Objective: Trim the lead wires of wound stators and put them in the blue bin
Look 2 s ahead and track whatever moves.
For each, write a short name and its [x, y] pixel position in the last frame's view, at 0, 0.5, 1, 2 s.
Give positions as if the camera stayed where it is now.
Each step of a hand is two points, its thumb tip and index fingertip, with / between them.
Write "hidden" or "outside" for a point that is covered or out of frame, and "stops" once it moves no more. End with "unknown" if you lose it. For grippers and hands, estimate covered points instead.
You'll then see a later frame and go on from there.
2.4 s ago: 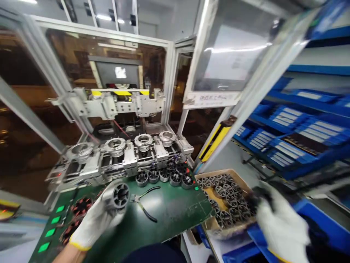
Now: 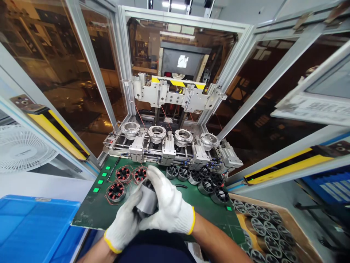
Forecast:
grey steel stator core: [147, 199] [143, 196] [133, 176] [130, 126]
black plastic end cap: [150, 186] [150, 185] [141, 169] [130, 120]
left hand: [141, 190]/[145, 183] [138, 183]/[141, 177] [124, 195]/[115, 179] [127, 208]/[127, 205]
right hand: [137, 227]/[153, 172] [142, 208]/[150, 182] [141, 180]/[138, 176] [130, 125]/[132, 122]

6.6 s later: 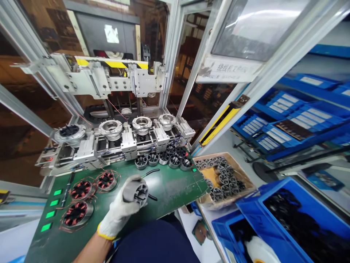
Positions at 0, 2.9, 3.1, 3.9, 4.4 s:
grey steel stator core: [136, 193] [146, 193] [145, 194] [145, 197] [158, 199]
left hand: [139, 206]/[139, 177] [150, 203]/[148, 180] [148, 204]/[147, 181] [149, 207]/[146, 185] [166, 218]/[160, 182]
right hand: [240, 238]/[243, 234] [239, 238]/[242, 240] [242, 234]/[243, 238] [242, 236]/[243, 238] [181, 209]/[186, 197]

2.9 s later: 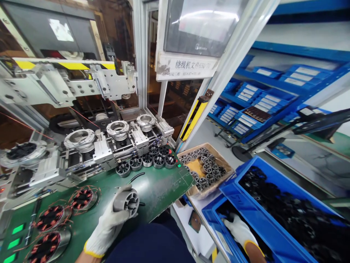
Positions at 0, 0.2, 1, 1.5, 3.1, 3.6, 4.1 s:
grey steel stator core: [127, 202] [126, 203] [127, 206] [140, 205] [114, 204] [123, 200] [128, 197]
black plastic end cap: hidden hidden hidden [153, 207] [102, 211] hidden hidden
left hand: [130, 212]/[129, 188] [129, 214]/[128, 189] [131, 216]/[129, 192] [148, 224]/[142, 186] [99, 196]/[119, 186] [112, 192]/[120, 183] [136, 210]/[130, 181]
right hand: [224, 218]/[227, 219] [226, 214]/[228, 217] [226, 216]/[227, 217] [162, 210]/[163, 198] [261, 202]/[261, 198] [283, 209]/[278, 209] [240, 182]/[248, 168]

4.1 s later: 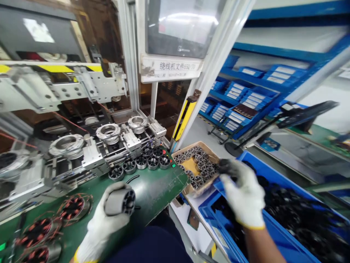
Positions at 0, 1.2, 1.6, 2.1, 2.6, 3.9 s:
grey steel stator core: [119, 202] [101, 217] [95, 220] [96, 228] [53, 183] [48, 141]
black plastic end cap: hidden hidden hidden [86, 232] [58, 188] hidden
black plastic end cap: [228, 169] [103, 220] [98, 220] [110, 218] [65, 172] [43, 132]
left hand: [128, 214]/[120, 186] [118, 227]/[110, 198] [112, 228]/[106, 199] [114, 226]/[98, 205] [91, 238]/[53, 232] [92, 240]/[90, 236]
right hand: [227, 176]/[233, 162] [128, 229]/[111, 223] [122, 237]/[110, 214] [113, 195]/[108, 186] [71, 182]/[69, 179] [61, 144]/[62, 139]

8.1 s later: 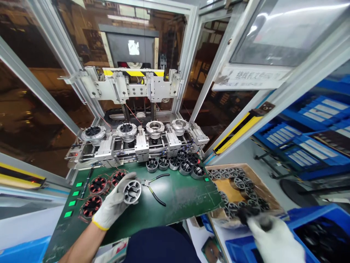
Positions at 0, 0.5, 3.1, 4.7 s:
grey steel stator core: [131, 191] [124, 207] [131, 189] [109, 203]
black plastic end cap: [250, 216] [137, 210] [119, 190] [97, 210]
black plastic end cap: hidden hidden [210, 174] [119, 198]
left hand: [124, 193]/[134, 174] [137, 234]/[126, 187] [143, 199]/[132, 174] [123, 211]/[110, 188]
right hand: [238, 211]/[245, 211] [150, 206]/[144, 198] [207, 179]/[213, 166] [131, 208]/[120, 193]

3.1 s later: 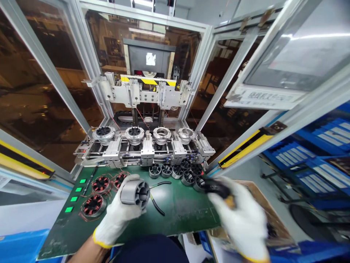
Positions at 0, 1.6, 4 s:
grey steel stator core: [135, 193] [112, 205] [163, 129]
black plastic end cap: [122, 192] [100, 210] hidden
black plastic end cap: [215, 188] [123, 201] [164, 123]
left hand: [145, 205]/[136, 178] [125, 215]/[114, 189] unknown
right hand: [212, 194]/[219, 181] [133, 213]/[126, 196] [163, 131]/[162, 128]

